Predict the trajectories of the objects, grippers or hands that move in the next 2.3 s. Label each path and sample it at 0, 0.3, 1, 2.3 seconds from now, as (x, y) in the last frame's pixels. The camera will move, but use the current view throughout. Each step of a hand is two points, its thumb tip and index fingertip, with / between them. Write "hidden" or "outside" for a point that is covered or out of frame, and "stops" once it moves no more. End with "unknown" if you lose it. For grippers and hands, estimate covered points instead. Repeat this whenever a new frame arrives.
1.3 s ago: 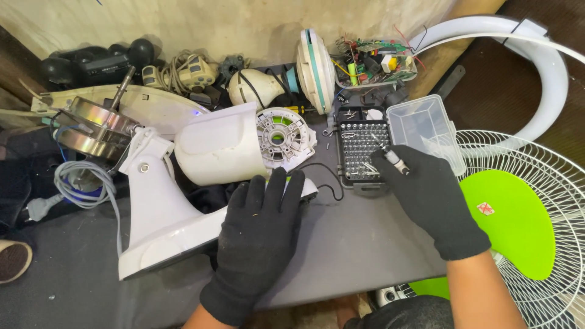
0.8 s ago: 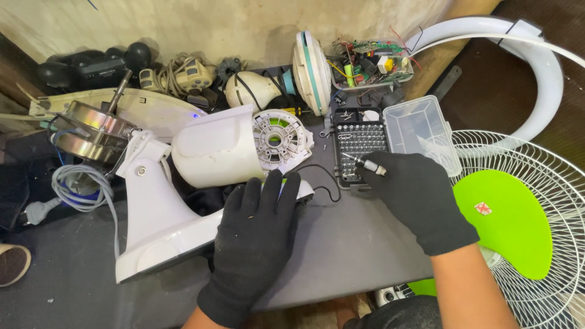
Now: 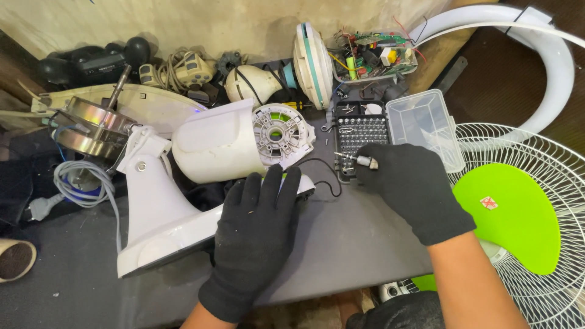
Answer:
silver precision screwdriver: (364, 161) (362, 160) (361, 160) (340, 191)
left hand: (294, 199)/(294, 170) (297, 200)/(292, 170) (291, 202)/(294, 171) (293, 215)/(301, 182)
right hand: (361, 173)/(367, 166) (360, 170)/(366, 163) (366, 169)/(367, 169) (323, 201)/(323, 209)

